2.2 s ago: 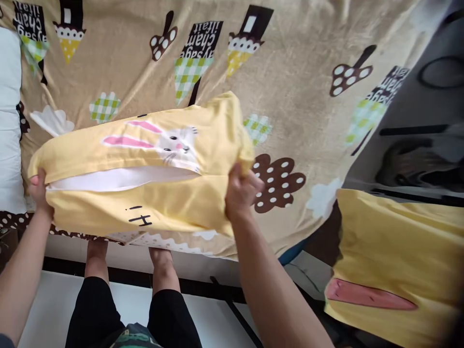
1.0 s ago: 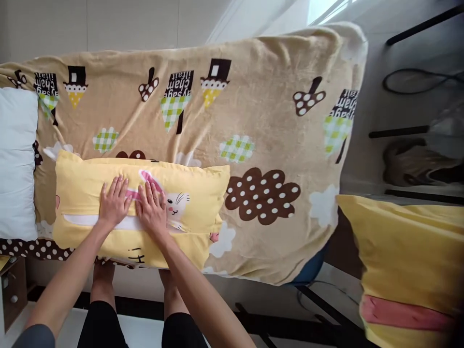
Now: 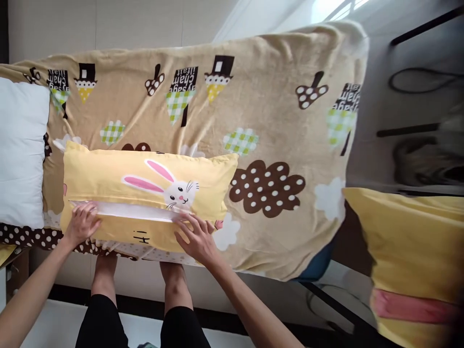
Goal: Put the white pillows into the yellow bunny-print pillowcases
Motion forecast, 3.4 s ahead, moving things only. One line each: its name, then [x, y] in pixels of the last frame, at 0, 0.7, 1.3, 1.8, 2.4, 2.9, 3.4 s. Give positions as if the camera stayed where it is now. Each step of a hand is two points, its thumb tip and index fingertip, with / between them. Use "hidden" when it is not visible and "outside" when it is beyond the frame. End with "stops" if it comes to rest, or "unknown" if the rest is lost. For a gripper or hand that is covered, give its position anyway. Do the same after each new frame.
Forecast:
pillow in yellow bunny-print pillowcase: [145, 198] [140, 199] [139, 198] [163, 132] [138, 199] stops
left hand: [99, 218]/[100, 210] [100, 191]/[101, 187] [55, 209]/[57, 206] [9, 141]/[21, 133] [95, 214]/[91, 192] [61, 172]/[57, 164] [79, 157]/[77, 154]
right hand: [175, 227]/[174, 218] [172, 205]/[174, 196] [232, 240]/[229, 238] unknown

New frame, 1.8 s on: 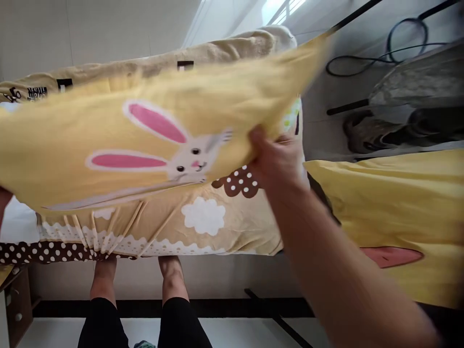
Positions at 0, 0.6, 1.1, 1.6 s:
pillow in yellow bunny-print pillowcase: [145, 135] [129, 199] stops
left hand: [3, 159]/[12, 150] [90, 217]/[84, 197] [55, 183]/[49, 176] [71, 168]/[69, 165]

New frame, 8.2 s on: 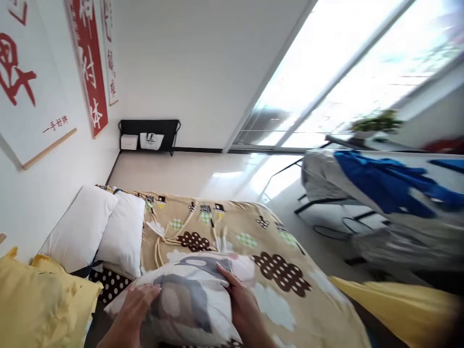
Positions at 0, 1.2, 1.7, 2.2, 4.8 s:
pillow with pink and grey squares: [185, 298] [205, 308] [265, 309] [371, 337] [272, 257]
right hand: [214, 266]/[214, 268] outside/[324, 326] outside outside unknown

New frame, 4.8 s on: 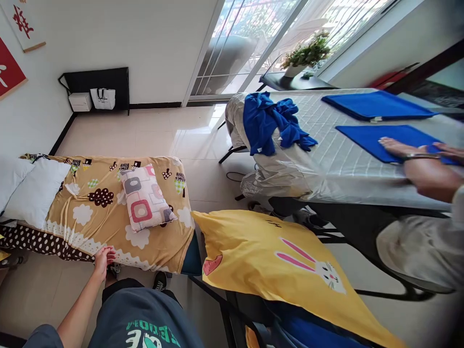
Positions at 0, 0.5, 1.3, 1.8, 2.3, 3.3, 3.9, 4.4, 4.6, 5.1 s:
empty yellow bunny-print pillowcase: hidden [108, 266] [84, 229] [98, 215] [76, 193] [71, 194] [78, 193] [57, 192] [56, 198] [83, 197]

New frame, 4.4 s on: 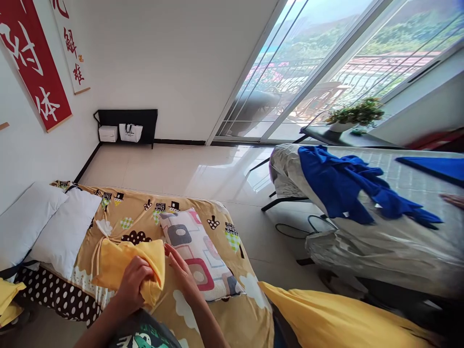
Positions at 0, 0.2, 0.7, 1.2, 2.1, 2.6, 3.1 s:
empty yellow bunny-print pillowcase: [130, 266] [129, 275] [163, 277] [165, 294] [178, 278] [179, 268] [153, 261]
left hand: [151, 278]/[153, 281] [161, 293]/[159, 299] [130, 284]/[133, 282] [161, 274]/[161, 256] [127, 266]/[120, 270] [97, 243]/[95, 248] [92, 234]/[91, 238]
right hand: [167, 256]/[161, 246] [155, 259]/[150, 259] [194, 252]/[189, 245] [170, 267]/[162, 268] [221, 254]/[213, 257] unknown

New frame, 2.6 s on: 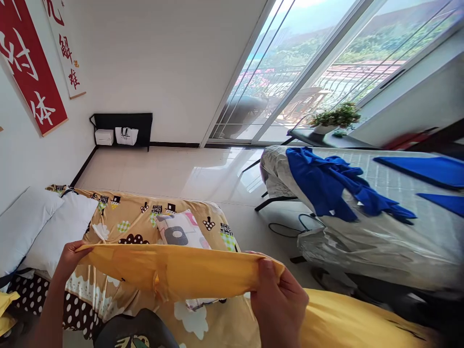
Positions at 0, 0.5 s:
empty yellow bunny-print pillowcase: [174, 271] [148, 265]
left hand: [93, 248]/[90, 253] [88, 239]/[86, 243]

